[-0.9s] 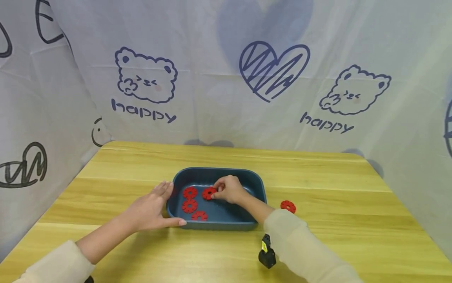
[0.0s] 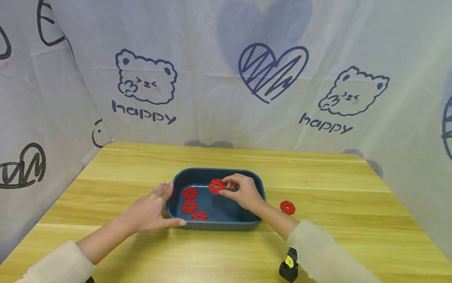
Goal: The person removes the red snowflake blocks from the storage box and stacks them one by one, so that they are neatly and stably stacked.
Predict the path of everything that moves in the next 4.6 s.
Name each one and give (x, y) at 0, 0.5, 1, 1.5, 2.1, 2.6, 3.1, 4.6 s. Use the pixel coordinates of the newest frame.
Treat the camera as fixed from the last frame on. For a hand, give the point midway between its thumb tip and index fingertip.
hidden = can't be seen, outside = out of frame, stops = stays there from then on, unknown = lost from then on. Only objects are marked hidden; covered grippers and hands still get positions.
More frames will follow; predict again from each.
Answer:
red snowflake block: (217, 186) (228, 186) (241, 186) (256, 190) (277, 194) (287, 202) (290, 206) (288, 206)
right hand: (219, 186) (229, 186) (242, 187) (257, 190) (277, 195) (287, 202) stops

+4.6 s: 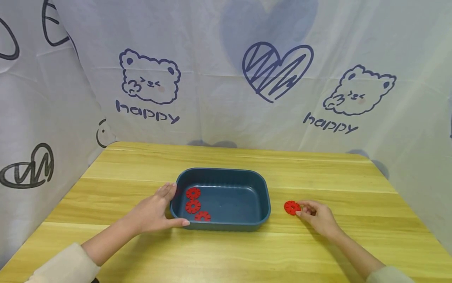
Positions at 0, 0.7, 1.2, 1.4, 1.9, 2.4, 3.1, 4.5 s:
right hand: (291, 205) (291, 205) (291, 204) (291, 204) (292, 189) (273, 175) (244, 173) (198, 191)

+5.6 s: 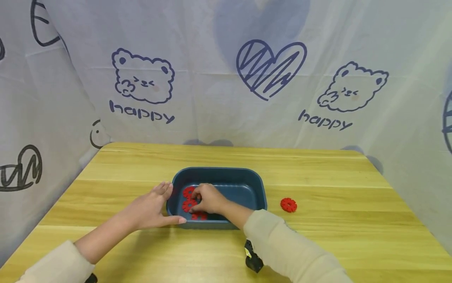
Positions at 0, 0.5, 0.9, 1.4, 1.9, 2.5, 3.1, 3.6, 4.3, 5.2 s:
red snowflake block: (189, 205) (190, 205) (191, 205) (193, 204) (195, 204) (203, 198) (216, 195) (228, 192) (248, 190) (281, 195)
right hand: (191, 202) (192, 203) (192, 202) (195, 201) (196, 200) (204, 196) (216, 192) (227, 191) (247, 189) (279, 195)

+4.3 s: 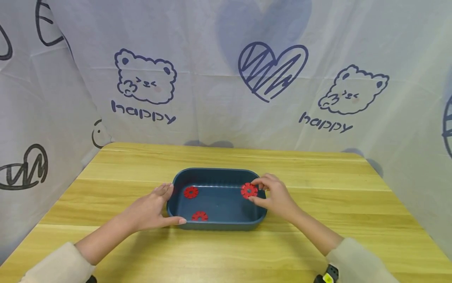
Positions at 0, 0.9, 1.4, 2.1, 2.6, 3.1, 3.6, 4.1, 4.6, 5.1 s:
red snowflake block: (249, 191) (282, 197) (288, 202) stops
right hand: (247, 190) (279, 196) (286, 201) (286, 202) (285, 203) (287, 194) (267, 177) (238, 176) (217, 183) (205, 196)

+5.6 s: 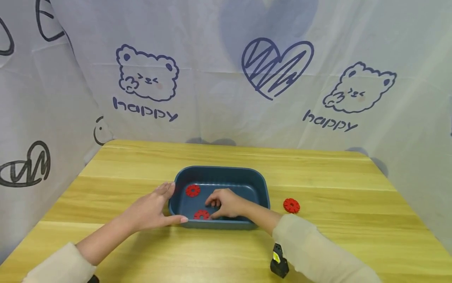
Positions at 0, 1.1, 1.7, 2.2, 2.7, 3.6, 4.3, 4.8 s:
red snowflake block: (201, 215) (203, 212) (208, 201) (214, 196) (223, 193) (243, 191) (266, 189) (286, 195)
right hand: (207, 209) (206, 209) (210, 198) (217, 193) (224, 192) (243, 191) (267, 190) (286, 194)

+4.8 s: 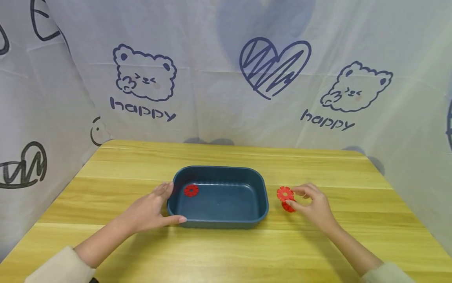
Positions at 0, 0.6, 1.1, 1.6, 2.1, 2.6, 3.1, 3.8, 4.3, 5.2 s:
red snowflake block: (285, 194) (290, 201) (291, 203) (291, 204) (291, 204) (291, 203) (290, 204) stops
right hand: (285, 194) (289, 200) (290, 203) (290, 203) (290, 202) (291, 201) (290, 201) (292, 199) (288, 171) (242, 167)

